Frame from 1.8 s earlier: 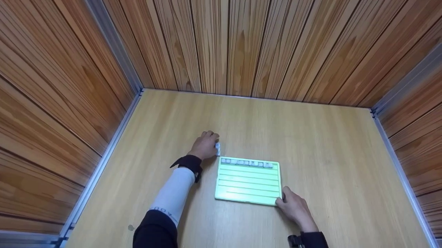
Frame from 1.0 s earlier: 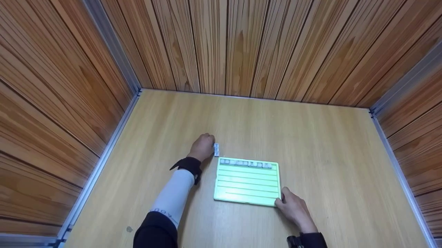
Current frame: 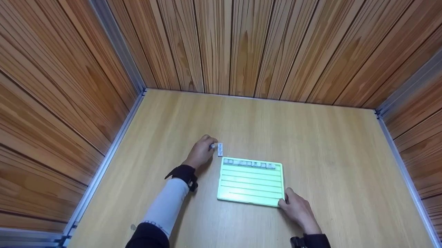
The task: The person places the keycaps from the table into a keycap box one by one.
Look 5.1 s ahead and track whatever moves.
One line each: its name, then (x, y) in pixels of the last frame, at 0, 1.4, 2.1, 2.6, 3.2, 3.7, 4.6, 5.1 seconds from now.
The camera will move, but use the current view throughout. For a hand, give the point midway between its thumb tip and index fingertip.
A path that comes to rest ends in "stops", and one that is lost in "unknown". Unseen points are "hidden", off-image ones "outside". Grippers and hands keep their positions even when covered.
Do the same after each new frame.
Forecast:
small grey-white keycap: (213, 146) (225, 165) hidden hidden hidden (225, 167) stops
left hand: (219, 147) (230, 167) (231, 167) (231, 167) (229, 162) (225, 151) (227, 146) (227, 146)

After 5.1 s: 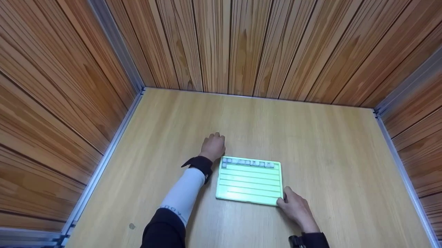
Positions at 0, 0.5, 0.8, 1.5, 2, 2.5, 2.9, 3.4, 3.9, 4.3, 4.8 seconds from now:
small grey-white keycap: hidden hidden hidden (219, 146) (221, 149) (223, 152) (224, 154) (225, 155) (228, 159) (229, 163) (230, 165)
left hand: (225, 145) (226, 143) (223, 143) (227, 146) (229, 150) (231, 152) (233, 156) (232, 158) (233, 162) (234, 165) (235, 167)

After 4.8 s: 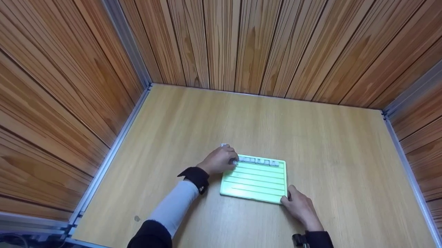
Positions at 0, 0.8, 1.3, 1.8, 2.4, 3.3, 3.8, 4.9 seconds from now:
left hand: (240, 164) (239, 164) (240, 164) (235, 154) (227, 147) stops

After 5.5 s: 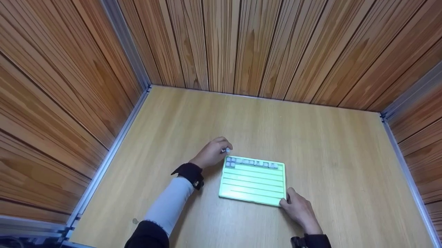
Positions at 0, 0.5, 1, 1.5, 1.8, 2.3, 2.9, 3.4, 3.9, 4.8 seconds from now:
small grey-white keycap: (227, 150) (227, 151) (230, 153) (233, 157) (236, 160) (238, 163) stops
left hand: (233, 152) (234, 153) (235, 155) (240, 159) (242, 162) (243, 166) stops

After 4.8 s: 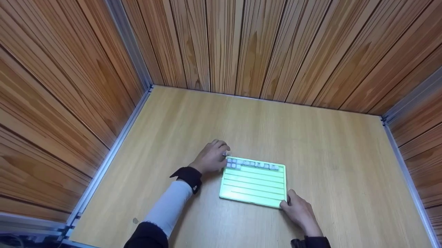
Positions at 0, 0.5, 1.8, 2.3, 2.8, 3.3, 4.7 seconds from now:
small grey-white keycap: (225, 154) (225, 154) (222, 151) (225, 152) (226, 154) (228, 154) (243, 166)
left hand: (232, 155) (228, 152) (227, 153) (229, 153) (232, 155) (234, 156) (249, 169)

